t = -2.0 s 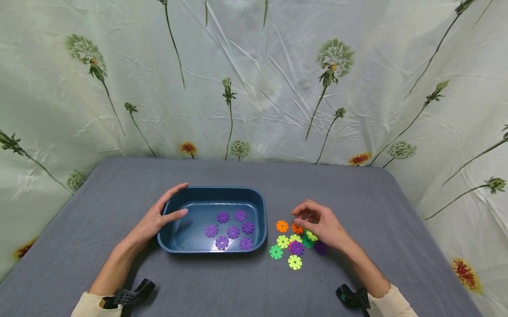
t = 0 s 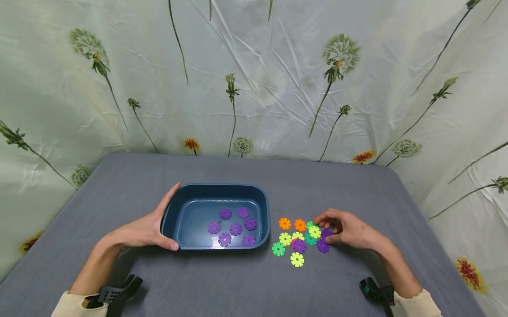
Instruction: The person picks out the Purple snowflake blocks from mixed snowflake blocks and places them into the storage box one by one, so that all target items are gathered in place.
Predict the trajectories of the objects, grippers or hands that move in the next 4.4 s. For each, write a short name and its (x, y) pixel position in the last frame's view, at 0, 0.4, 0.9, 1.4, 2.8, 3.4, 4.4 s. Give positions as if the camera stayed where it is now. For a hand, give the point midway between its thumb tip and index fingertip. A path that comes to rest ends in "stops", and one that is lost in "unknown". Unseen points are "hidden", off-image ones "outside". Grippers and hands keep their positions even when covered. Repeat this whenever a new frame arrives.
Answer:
purple snowflake block: (327, 235) (327, 235) (328, 233) (325, 229) (285, 198) (271, 193) (238, 196)
right hand: (317, 234) (318, 233) (325, 237) (323, 228) (285, 198) (270, 193) (237, 196)

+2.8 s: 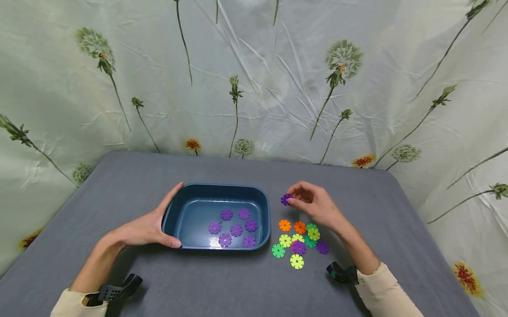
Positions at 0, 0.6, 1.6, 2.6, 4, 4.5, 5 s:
purple snowflake block: (287, 200) (273, 194) (241, 196) (222, 203) (213, 212) stops
right hand: (286, 200) (272, 194) (239, 196) (220, 203) (211, 212) (213, 210) (218, 209)

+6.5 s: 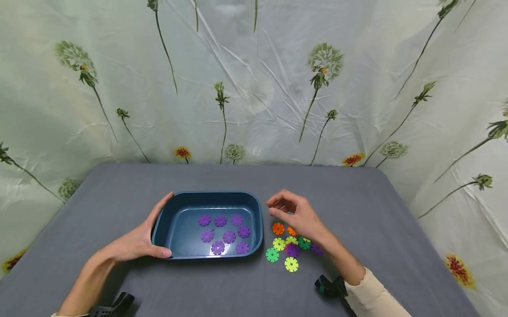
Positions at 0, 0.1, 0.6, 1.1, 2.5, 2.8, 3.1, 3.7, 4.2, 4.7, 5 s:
purple snowflake block: (292, 250) (292, 250) (292, 250) (292, 250) (289, 247) (288, 239) (287, 231) (281, 213) (267, 203) (249, 199) (238, 200)
right hand: (267, 210) (270, 212) (284, 216) (292, 226) (286, 249) (286, 241) (286, 231) (284, 213) (269, 201) (250, 199) (239, 199)

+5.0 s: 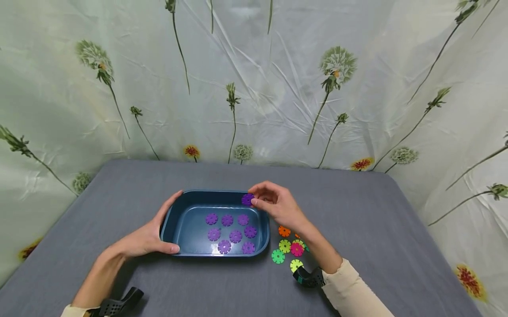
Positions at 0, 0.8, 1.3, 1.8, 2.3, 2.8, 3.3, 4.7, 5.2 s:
purple snowflake block: (248, 200) (224, 208) (213, 214) (202, 225) (196, 236) (194, 245) stops
right hand: (248, 199) (222, 207) (210, 213) (199, 224) (195, 236) (193, 238) (200, 230) (251, 214) (267, 216)

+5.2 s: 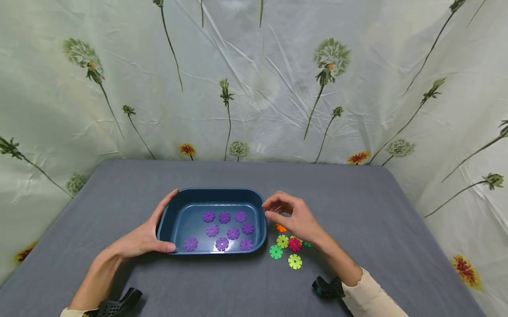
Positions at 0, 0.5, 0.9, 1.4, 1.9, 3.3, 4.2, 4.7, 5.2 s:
purple snowflake block: (320, 247) (320, 247) (320, 247) (320, 247) (320, 247) (320, 246) (308, 225) (295, 214) (281, 208)
right hand: (263, 213) (280, 216) (290, 220) (303, 226) (311, 235) (315, 248) (305, 227) (293, 215) (280, 208)

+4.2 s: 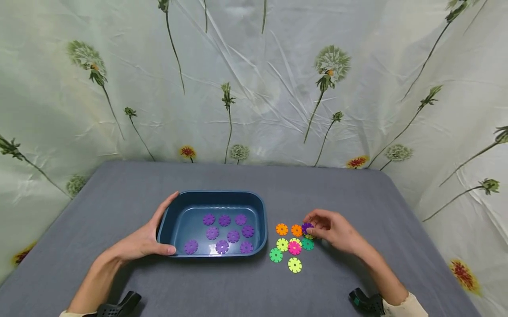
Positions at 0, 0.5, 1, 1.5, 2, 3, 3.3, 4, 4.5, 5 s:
purple snowflake block: (308, 228) (295, 217) (281, 211) (273, 207) (258, 205) (229, 208) (221, 208) (206, 215) (198, 224) (192, 228)
right hand: (305, 230) (293, 217) (279, 211) (272, 206) (257, 204) (227, 207) (220, 208) (204, 214) (197, 222) (198, 224)

